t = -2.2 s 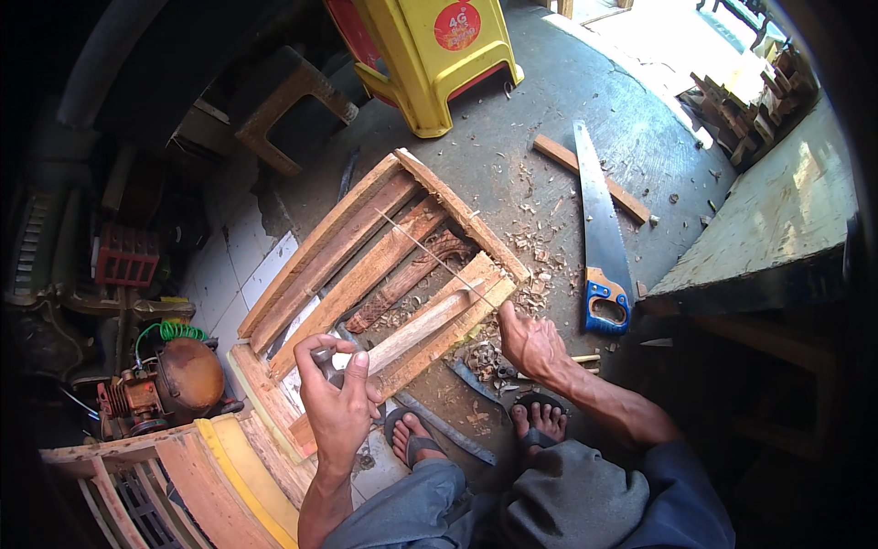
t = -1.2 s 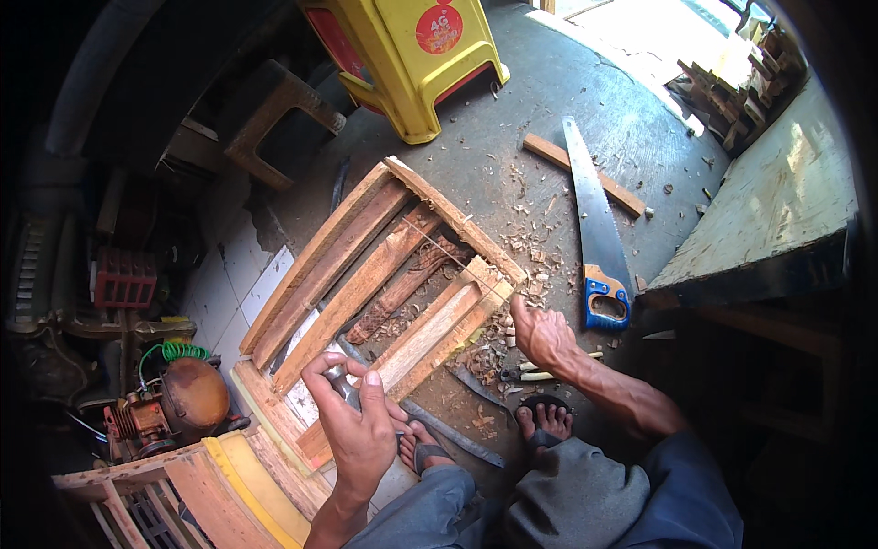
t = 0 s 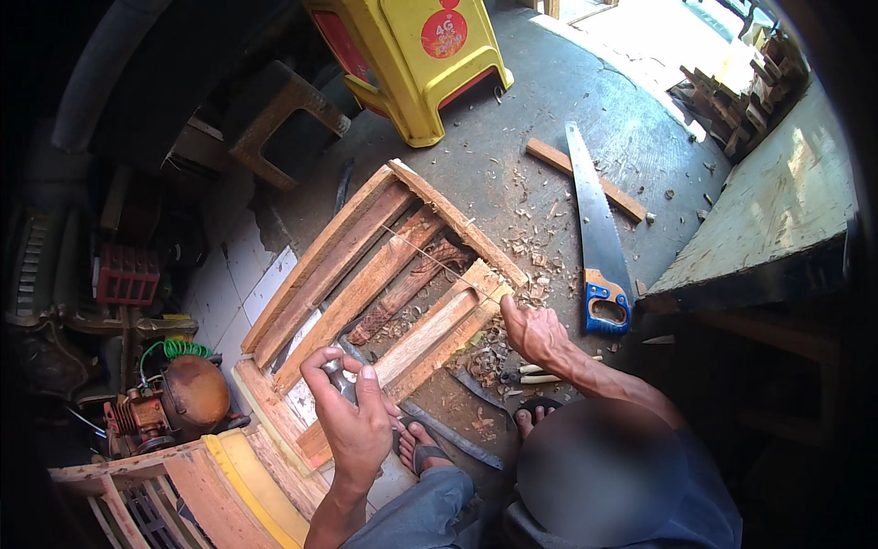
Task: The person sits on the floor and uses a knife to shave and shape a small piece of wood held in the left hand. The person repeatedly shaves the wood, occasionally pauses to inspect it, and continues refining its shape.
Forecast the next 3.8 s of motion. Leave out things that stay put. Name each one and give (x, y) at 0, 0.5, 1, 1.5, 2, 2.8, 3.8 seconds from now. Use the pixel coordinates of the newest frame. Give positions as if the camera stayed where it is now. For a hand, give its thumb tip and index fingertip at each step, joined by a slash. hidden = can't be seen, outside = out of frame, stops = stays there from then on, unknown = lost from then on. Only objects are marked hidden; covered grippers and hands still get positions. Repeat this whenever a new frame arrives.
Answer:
machete with curved wooden handle: (464, 281) (465, 278) (460, 278) (463, 279) (451, 280) (434, 289) (436, 284)
left hand: (365, 368)/(338, 349) (363, 369)/(337, 348) (362, 371)/(337, 352) (368, 364)/(342, 343) (373, 363)/(349, 341) (386, 368)/(362, 346) (393, 367)/(370, 342)

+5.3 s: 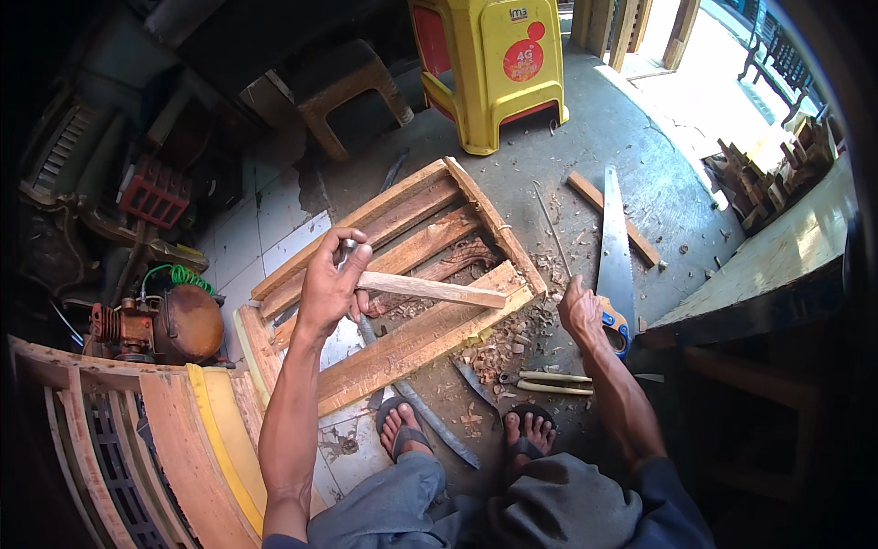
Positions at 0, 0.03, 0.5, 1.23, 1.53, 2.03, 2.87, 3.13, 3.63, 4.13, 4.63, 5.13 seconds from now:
claw hammer with wooden handle: (416, 285) (417, 289) (457, 265) (499, 317) (492, 343) (456, 307) (462, 306) (461, 305) (462, 304) (461, 305) (455, 309) (436, 275)
machete with curved wooden handle: (562, 255) (562, 256) (556, 281) (556, 281) (556, 281) (556, 277) (451, 269) (454, 276) (460, 281) (476, 286) (531, 247) (549, 283)
left hand: (372, 253)/(367, 244) (368, 243)/(366, 236) (389, 198)/(401, 196) (407, 329)/(413, 333) (479, 358)/(495, 366) (450, 354)/(446, 328) (412, 294)/(437, 348) (411, 294)/(435, 349) (410, 296)/(437, 350) (411, 298)/(439, 350) (395, 305)/(423, 345) (430, 326)/(432, 328)
right hand: (568, 295)/(573, 291) (569, 294)/(573, 289) (480, 329)/(498, 316) (511, 373)/(525, 386) (482, 379)/(486, 384) (559, 330)/(572, 311) (497, 345)/(502, 338) (499, 342)/(506, 337) (496, 349)/(504, 346) (506, 352)/(513, 347) (545, 321)/(553, 303) (553, 335)/(578, 307)

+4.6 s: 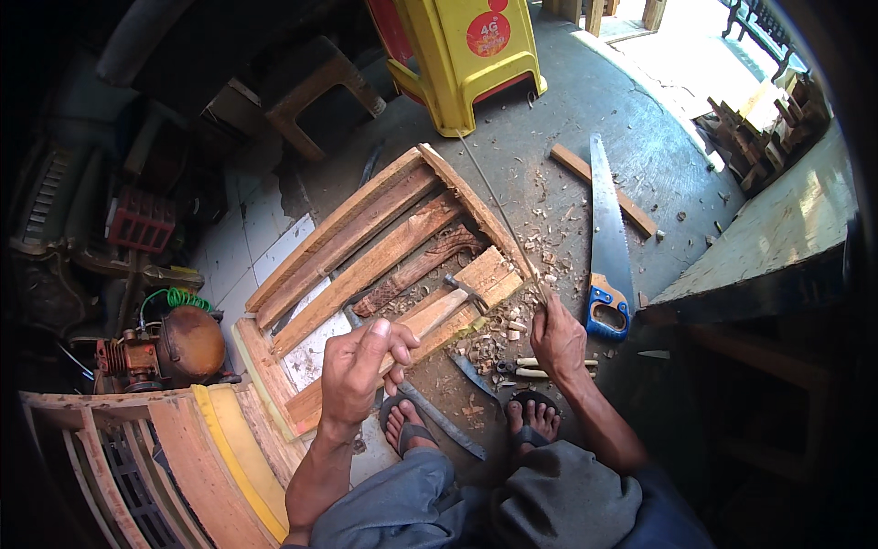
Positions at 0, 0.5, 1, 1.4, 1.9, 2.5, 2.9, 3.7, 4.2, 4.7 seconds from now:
claw hammer with wooden handle: (425, 323) (415, 276) (414, 287) (414, 287) (422, 281) (355, 285) stops
machete with curved wooden handle: (513, 236) (537, 270) (458, 292) (479, 319) (593, 301) (554, 255) (565, 259) (664, 277) hidden hidden
carved wooden machete sheath: (413, 270) (413, 270) (413, 270) (413, 270) (413, 270) (413, 270) (444, 234) (331, 6) hidden hidden
left hand: (367, 321)/(403, 356) (417, 328)/(420, 329) (492, 298)/(487, 299) (397, 243)/(410, 258) (410, 191)/(422, 216) (460, 257)/(443, 242) (453, 257)/(441, 232) (458, 158)/(478, 109) unknown
right hand: (538, 310)/(545, 290) (550, 321)/(574, 289) (518, 344)/(532, 301) (529, 367)/(540, 321) (594, 385)/(607, 391) (575, 342)/(593, 338) (593, 355)/(609, 357) (735, 390)/(757, 401) unknown

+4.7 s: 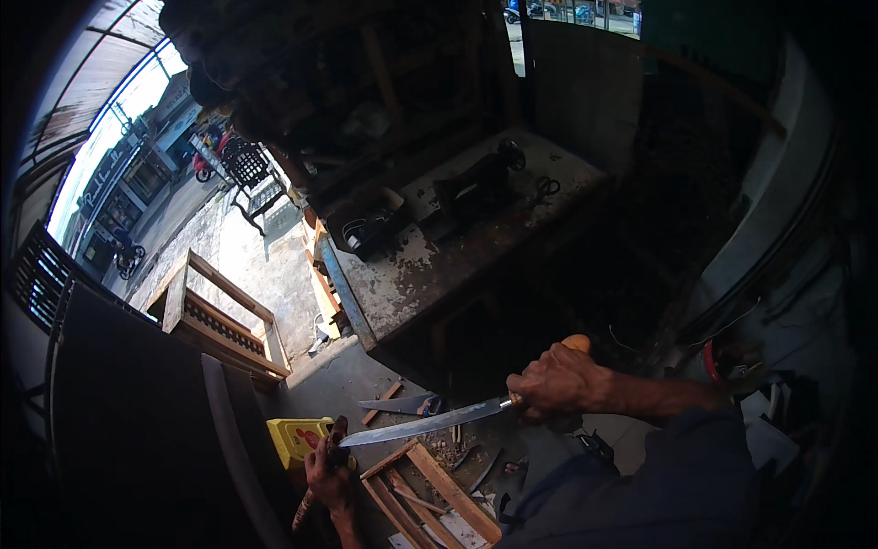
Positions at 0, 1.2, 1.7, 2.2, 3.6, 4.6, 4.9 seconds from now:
machete with curved wooden handle: (460, 416) (741, 375) (739, 403) (735, 364) hidden hidden hidden
carved wooden machete sheath: (321, 474) (716, 330) (770, 343) (756, 337) hidden hidden hidden
left hand: (341, 453)/(325, 438) (699, 371)/(711, 357) (736, 338)/(746, 321) (719, 389)/(710, 380) (635, 397)/(621, 392) (448, 345)/(441, 358) (440, 361)/(436, 376)
right hand: (528, 410)/(526, 392) (719, 357)/(718, 331) (743, 378)/(738, 379) (743, 349)/(739, 351) (683, 379)/(681, 381) (396, 223)/(397, 221) (406, 225)/(409, 222)

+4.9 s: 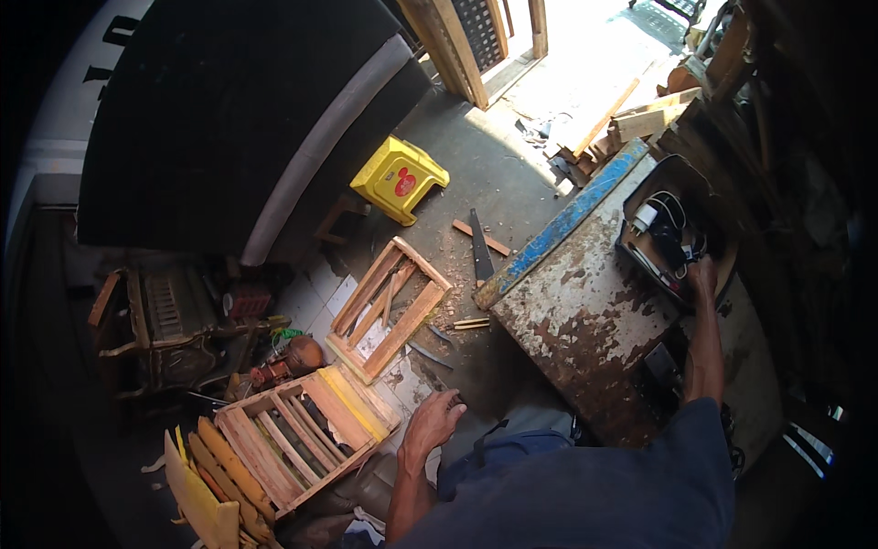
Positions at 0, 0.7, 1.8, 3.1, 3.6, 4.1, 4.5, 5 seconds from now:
claw hammer with wooden handle: (388, 301) (388, 301) (398, 322) (414, 332) (419, 330) (428, 337) stops
small carving knife: hidden (492, 341) (428, 301) (426, 323) (438, 308) (443, 301) (437, 304) (450, 323)
left hand: (464, 405)/(456, 390) (377, 329)/(375, 323) (384, 335)/(381, 332) (402, 336)/(400, 340) (408, 334)/(405, 339) (420, 349)/(416, 354) stops
right hand: (701, 264)/(706, 264) (490, 350)/(494, 346) (431, 305)/(434, 303) (436, 321)/(435, 316) (443, 316)/(439, 311) (444, 303)/(449, 303) (439, 303)/(446, 306) (449, 318)/(455, 319)

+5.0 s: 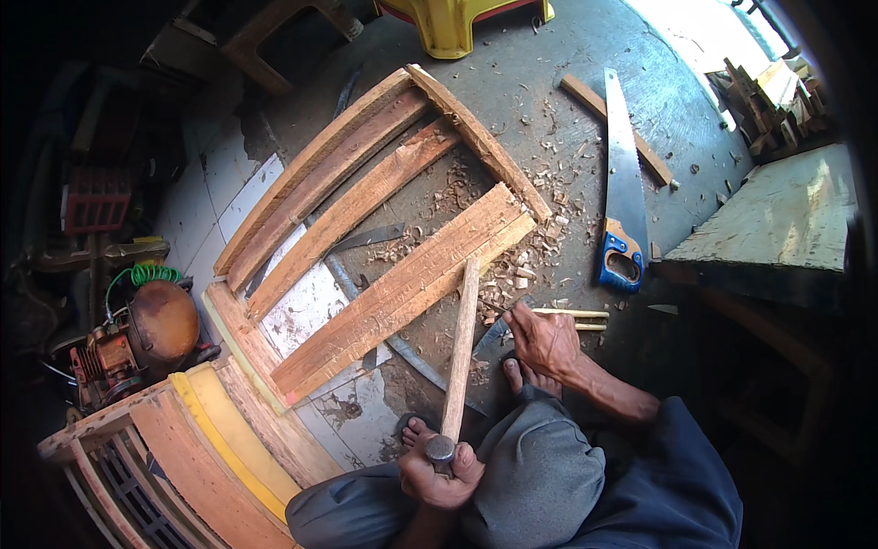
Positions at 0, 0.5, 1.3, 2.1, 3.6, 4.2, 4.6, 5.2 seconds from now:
claw hammer with wooden handle: (460, 357) (453, 361) (454, 359) (458, 366) (436, 358) (442, 358) (436, 352) (439, 335)
small carving knife: (508, 318) (487, 270) (494, 265) (491, 282) (475, 262) (441, 312) (410, 370) (452, 271)
left hand: (465, 446)/(426, 441) (445, 440)/(416, 436) (445, 444)/(410, 436) (463, 448)/(421, 436) (399, 434)/(393, 436) (417, 442)/(403, 428) (416, 432)/(383, 415) (457, 438)/(403, 403)
right hand: (509, 305)/(521, 309) (492, 272)/(494, 281) (505, 295)/(508, 288) (511, 304)/(508, 291) (497, 275)/(488, 265) (479, 346)/(448, 304) (465, 377)/(430, 346) (485, 296)/(458, 264)

